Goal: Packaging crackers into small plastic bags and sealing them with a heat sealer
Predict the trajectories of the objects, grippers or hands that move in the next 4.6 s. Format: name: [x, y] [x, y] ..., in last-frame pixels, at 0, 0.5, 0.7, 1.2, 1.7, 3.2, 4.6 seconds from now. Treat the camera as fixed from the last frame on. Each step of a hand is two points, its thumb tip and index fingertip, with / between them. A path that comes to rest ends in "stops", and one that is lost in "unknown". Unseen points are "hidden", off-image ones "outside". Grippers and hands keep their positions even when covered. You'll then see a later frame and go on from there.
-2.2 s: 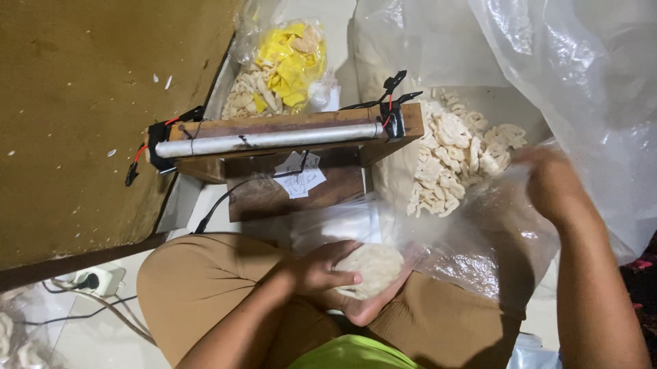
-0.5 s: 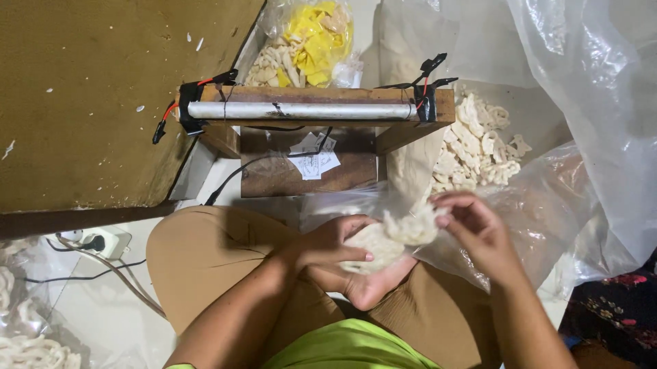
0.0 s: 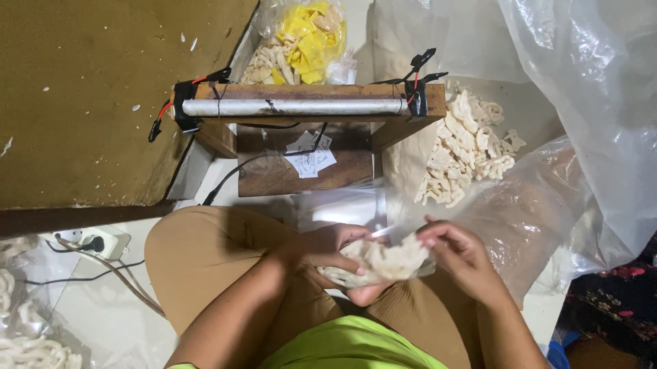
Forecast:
small clear plastic bag of crackers: [368, 261] [356, 262] [354, 259] [349, 265] [352, 252] [371, 225] [351, 218]
white curly cracker: [396, 257] [365, 256] [361, 253] [355, 256] hidden hidden hidden
small white cracker piece: hidden hidden hidden hidden hidden [490, 173] [407, 184]
left hand: [361, 275]/[380, 249] [358, 274]/[371, 249] [358, 274]/[370, 245] [359, 280]/[371, 243] [359, 262]/[364, 233] [366, 249]/[376, 209] [348, 245]/[357, 202]
right hand: [427, 243]/[417, 241] [388, 270]/[385, 262] [382, 257]/[385, 257] [375, 272]/[374, 268] [457, 213]/[455, 216] [484, 174]/[497, 161] [413, 192]/[417, 176]

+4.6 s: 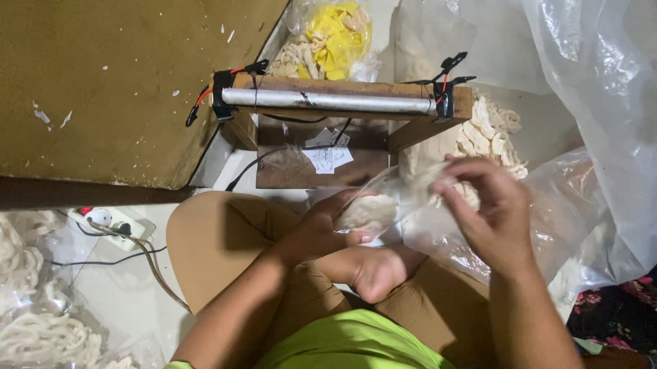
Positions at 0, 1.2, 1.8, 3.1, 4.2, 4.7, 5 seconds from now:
small clear plastic bag of crackers: [370, 212] [366, 221] [366, 182] [366, 179] hidden hidden hidden
small clear plastic bag: hidden hidden hidden hidden hidden [364, 215] [371, 237]
left hand: [366, 238]/[376, 198] [343, 206]/[340, 185] [335, 148]/[333, 149] [328, 120]/[331, 124] [334, 183]/[334, 190] [331, 184]/[325, 194] [368, 220]/[363, 225]
right hand: [437, 188]/[442, 173] [425, 210]/[422, 189] [416, 133]/[416, 138] [415, 123]/[419, 127] [466, 203]/[443, 214] [426, 221]/[414, 229] [386, 256]/[389, 259]

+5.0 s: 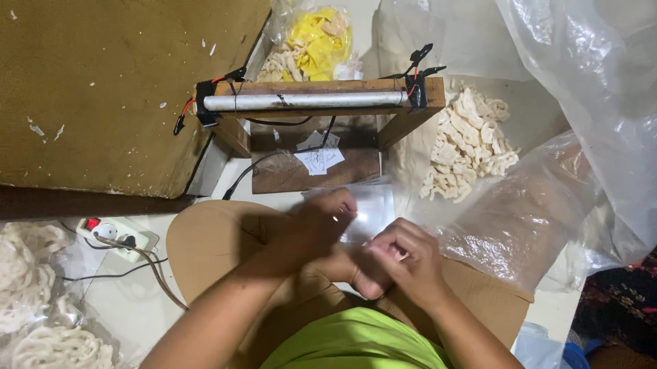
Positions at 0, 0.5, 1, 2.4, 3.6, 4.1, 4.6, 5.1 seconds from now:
small clear plastic bag: [357, 228] [369, 226] [373, 210] [376, 268] [375, 226] [373, 222] [370, 222] [376, 234]
round white lattice cracker: hidden hidden [462, 157] [373, 274] [372, 228] [369, 223] [368, 224] hidden
large white lattice cracker: hidden hidden hidden hidden [480, 164] [460, 166] [444, 165] [444, 165]
broken white cracker piece: hidden hidden hidden hidden hidden hidden [508, 149] [393, 222]
left hand: [352, 212]/[351, 218] [346, 235]/[357, 206] [354, 203]/[364, 204] [382, 273]/[390, 244] [369, 247]/[372, 216] [367, 240]/[365, 209] [365, 237]/[361, 208] [369, 253]/[377, 223]
right hand: [372, 245]/[375, 248] [431, 194]/[429, 194] [482, 158]/[492, 148] [398, 265]/[396, 261] [544, 177]/[548, 171] [508, 175]/[499, 176] [510, 164]/[528, 158] [423, 208]/[413, 203]

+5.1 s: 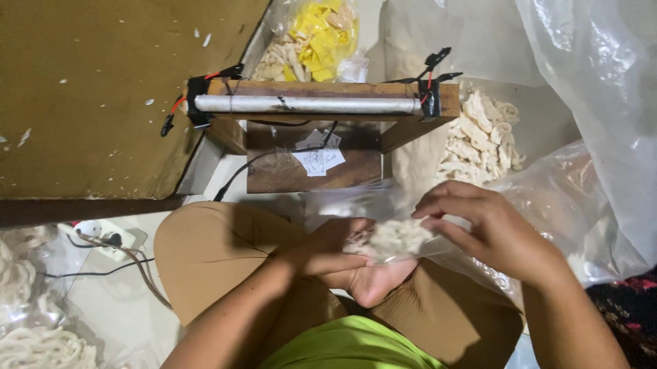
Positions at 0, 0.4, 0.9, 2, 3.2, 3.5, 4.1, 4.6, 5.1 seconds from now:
small clear plastic bag: [378, 244] [380, 222] [383, 220] [350, 186] [348, 175] [348, 185] hidden hidden hidden
broken white cracker piece: [398, 238] [379, 221] [385, 220] hidden hidden hidden hidden hidden hidden
left hand: [369, 265]/[379, 232] [381, 249]/[387, 213] [341, 223]/[346, 219] [318, 179]/[315, 180] [308, 124]/[315, 127] [317, 147]/[318, 146] [312, 211]/[311, 223] [313, 198]/[320, 195] [320, 194]/[323, 185]
right hand: [431, 224]/[420, 219] [405, 252]/[398, 231] [443, 252]/[437, 237] [395, 162]/[397, 164] [398, 120]/[404, 128] [417, 136]/[412, 151] [479, 215]/[469, 227] [445, 224]/[437, 233] [439, 237]/[428, 247]

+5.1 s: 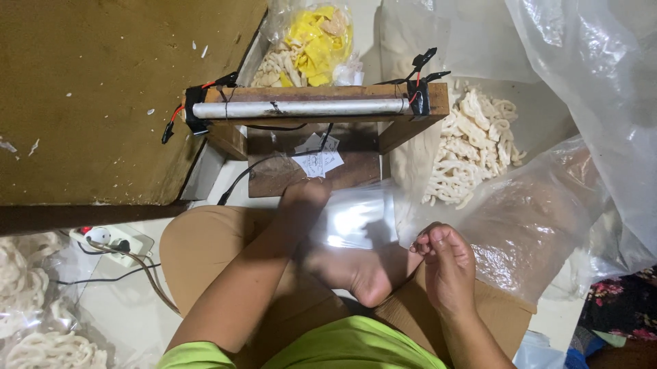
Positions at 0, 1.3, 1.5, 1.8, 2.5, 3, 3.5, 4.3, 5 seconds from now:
small clear plastic bag: [354, 217] [364, 231] [366, 231] [369, 220] [382, 260] [392, 249] [384, 236] [392, 254] [390, 256]
large white lattice cracker: [452, 181] [452, 181] [460, 173] [448, 237] [412, 245] [390, 249] [381, 237] hidden hidden
white curly cracker: hidden hidden hidden hidden hidden hidden [505, 134] [421, 255] [426, 270]
left hand: [321, 195]/[323, 185] [349, 220]/[361, 214] [359, 214]/[362, 220] [379, 211]/[378, 207] [397, 257]/[388, 203] [380, 252]/[384, 239] [376, 245]/[379, 215] [375, 264]/[389, 244] [384, 270]/[389, 251]
right hand: [436, 232]/[425, 242] [474, 175]/[482, 148] [483, 183]/[491, 162] [491, 269]/[502, 249] [397, 273]/[408, 272] [529, 155]/[519, 152] [502, 163]/[509, 148] [465, 268]/[445, 256] [458, 286]/[458, 277]

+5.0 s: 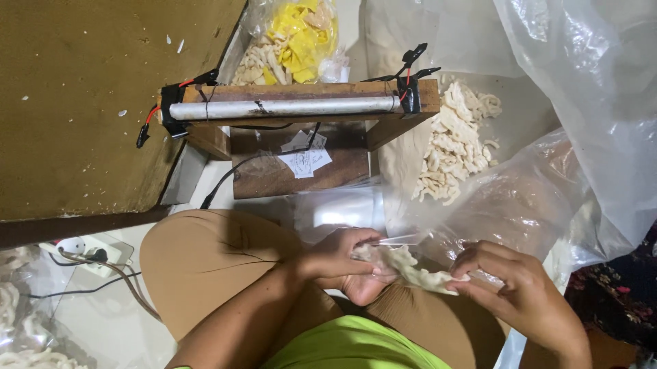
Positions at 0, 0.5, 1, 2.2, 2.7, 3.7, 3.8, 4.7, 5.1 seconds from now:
small clear plastic bag: [383, 256] [383, 260] [386, 255] [382, 228] [375, 223] [380, 223] [381, 222] [340, 221] [337, 186]
white curly cracker: [421, 272] [428, 270] [401, 262] [386, 224] [380, 220] hidden hidden hidden hidden
small white cracker piece: hidden hidden hidden [457, 151] [484, 153] [393, 227] [387, 224] hidden hidden
left hand: [378, 271]/[382, 251] [378, 280]/[383, 248] [376, 279]/[378, 249] [378, 240]/[376, 216] [369, 242]/[366, 207] [378, 283]/[371, 203] [361, 270]/[370, 212] [294, 227]/[301, 207] [295, 160]/[293, 160]
right hand: [454, 287]/[453, 277] [468, 290]/[464, 276] [433, 276]/[435, 266] [455, 148]/[459, 147] [480, 166]/[501, 155] [432, 249]/[430, 234] [421, 250]/[423, 234] [392, 227]/[388, 215] [384, 140]/[385, 146]

